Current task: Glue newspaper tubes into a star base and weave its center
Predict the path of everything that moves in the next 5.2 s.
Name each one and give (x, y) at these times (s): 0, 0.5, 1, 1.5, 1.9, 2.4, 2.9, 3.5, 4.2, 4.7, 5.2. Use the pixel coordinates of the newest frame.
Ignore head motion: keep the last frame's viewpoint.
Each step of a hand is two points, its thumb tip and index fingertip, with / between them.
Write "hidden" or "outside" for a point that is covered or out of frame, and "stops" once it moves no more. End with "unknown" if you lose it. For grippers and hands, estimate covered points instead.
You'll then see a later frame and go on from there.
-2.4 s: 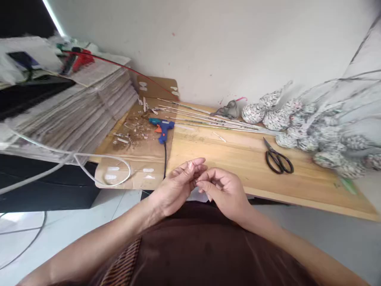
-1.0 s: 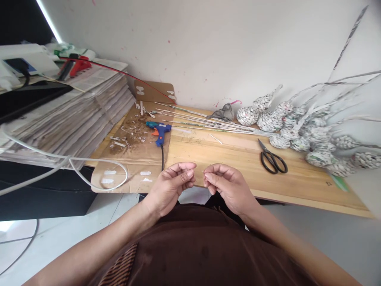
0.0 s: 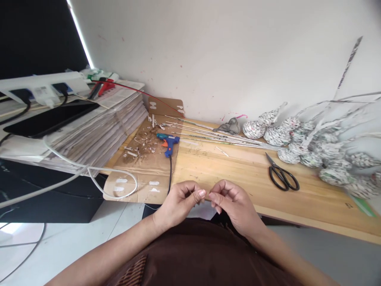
small paper scrap: (223, 152) (223, 152) (223, 152) (220, 151) (218, 151) (223, 143) (220, 145) (196, 119) hidden hidden hidden
left hand: (206, 193)/(202, 204) (201, 189)/(201, 191) (185, 168)/(190, 167) (201, 148)/(206, 143) (204, 118)/(203, 113) (222, 141)/(219, 141) (220, 143)/(221, 145) (196, 118)/(196, 121) (167, 122)/(168, 123) (168, 124)/(168, 125) (152, 117)/(155, 117)
right hand: (209, 195)/(213, 197) (213, 184)/(212, 190) (209, 175)/(210, 178) (223, 145)/(222, 146) (223, 151)/(224, 153) (225, 144)/(224, 147) (220, 148)/(221, 153) (221, 148)/(219, 151) (218, 150)/(218, 152) stops

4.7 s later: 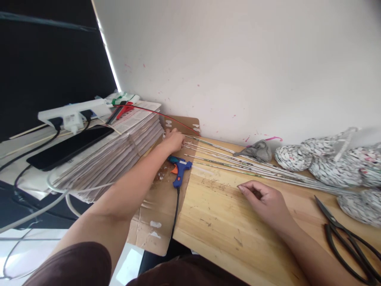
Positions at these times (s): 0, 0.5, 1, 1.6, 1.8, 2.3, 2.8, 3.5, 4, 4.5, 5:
left hand: (182, 145)/(182, 145) (166, 137)/(170, 136) (173, 137)/(175, 139) (180, 147)/(180, 146) (181, 149)/(181, 148) (179, 147)/(180, 146) (179, 147)/(180, 148) (162, 135)/(163, 135) (165, 126)/(165, 128) (246, 177)/(222, 185) (245, 177)/(252, 177)

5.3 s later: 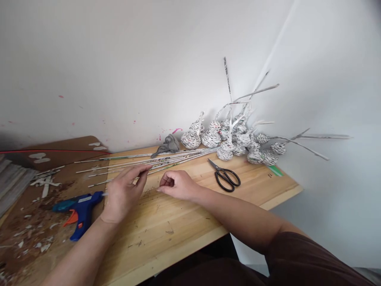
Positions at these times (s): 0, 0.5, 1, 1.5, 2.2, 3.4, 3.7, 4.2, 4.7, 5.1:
black scissors: (223, 176) (223, 176) (223, 176) (223, 176) (257, 174) (259, 176) stops
woven newspaper gourd: (270, 159) (270, 159) (270, 159) (270, 159) (270, 159) (269, 153) (275, 156) (270, 151) (266, 150) (264, 154)
left hand: (147, 172)/(150, 166) (147, 173)/(152, 166) (147, 175)/(150, 170) (148, 176)/(152, 172) (148, 176)/(151, 172) (150, 177)/(153, 173) stops
right hand: (157, 191)/(163, 188) (157, 193)/(164, 189) (198, 196)/(207, 189) (232, 184)/(235, 184) (267, 182)/(271, 185) (255, 150)/(264, 140) (268, 161)/(276, 157) (264, 154)/(271, 151) (263, 156)/(269, 153) (262, 158)/(263, 157)

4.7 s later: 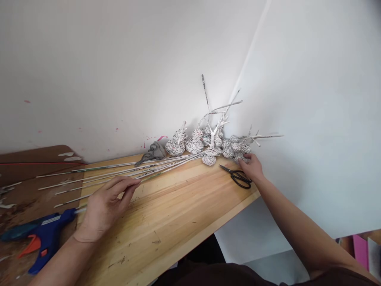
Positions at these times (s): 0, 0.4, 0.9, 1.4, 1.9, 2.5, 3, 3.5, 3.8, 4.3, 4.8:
bundle of newspaper tubes: (143, 168) (143, 168) (143, 168) (143, 168) (143, 168) (143, 168) (148, 167) (151, 167) (151, 168) (151, 169) (143, 167)
left hand: (135, 188)/(139, 181) (135, 188)/(139, 183) (135, 187)/(139, 181) (134, 187)/(138, 180) (117, 177)/(121, 172) (142, 192)/(148, 191) (146, 195)/(149, 195) (145, 195)/(148, 195) stops
right hand: (239, 158)/(244, 155) (238, 160)/(238, 159) (174, 199)/(175, 200) (135, 227)/(143, 218) (149, 169)/(154, 170) (153, 176)/(154, 170) (155, 168)/(156, 169) (156, 170)/(157, 167) (153, 169)/(156, 161) (152, 171)/(157, 165) (155, 166)/(149, 164)

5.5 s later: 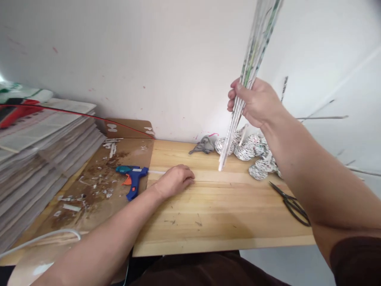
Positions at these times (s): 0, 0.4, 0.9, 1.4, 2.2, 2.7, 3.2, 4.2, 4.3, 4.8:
bundle of newspaper tubes: (246, 83) (252, 94) (256, 92) (275, 79) (204, 169) (215, 178) (213, 166) stops
left hand: (195, 180)/(194, 181) (194, 180)/(194, 182) (194, 181)/(194, 182) (195, 178)/(195, 179) (176, 147)/(196, 149) (175, 145)/(181, 153) (178, 147)/(180, 152) (174, 147)/(178, 152) stops
right hand: (232, 83)/(234, 87) (233, 100)/(237, 103) (241, 92)/(243, 100) (243, 97)/(244, 103) (218, 160)/(212, 158) (221, 166)/(215, 167) (230, 167)/(222, 163) (300, 178)/(293, 182) (296, 180)/(293, 182) (288, 183)/(283, 180)

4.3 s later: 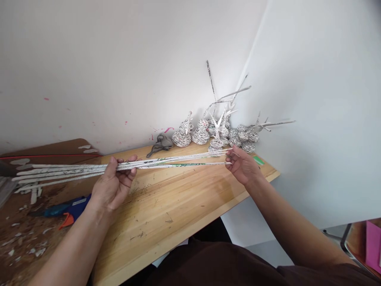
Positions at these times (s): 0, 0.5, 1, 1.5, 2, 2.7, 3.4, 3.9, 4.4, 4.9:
bundle of newspaper tubes: (140, 164) (141, 164) (140, 165) (139, 167) (143, 171) (162, 164) (136, 183) (133, 185) (132, 188) (132, 190)
bundle of newspaper tubes: hidden hidden hidden hidden hidden hidden (171, 166) (169, 170) (183, 158) (196, 103)
left hand: (115, 158)/(121, 163) (115, 159)/(122, 163) (114, 159)/(122, 162) (113, 160)/(122, 163) (125, 161)/(134, 165) (144, 165)/(151, 163) (130, 163)/(136, 175) (136, 167)/(145, 174) (134, 169)/(143, 177) (134, 170)/(144, 182)
right hand: (233, 147)/(233, 150) (228, 152)/(226, 150) (228, 154)/(228, 155) (221, 166)/(220, 166) (210, 187)/(208, 189) (201, 174)/(198, 181) (184, 190)/(184, 188) (177, 174)/(175, 171) (184, 162)/(181, 161) (177, 115)/(182, 115)

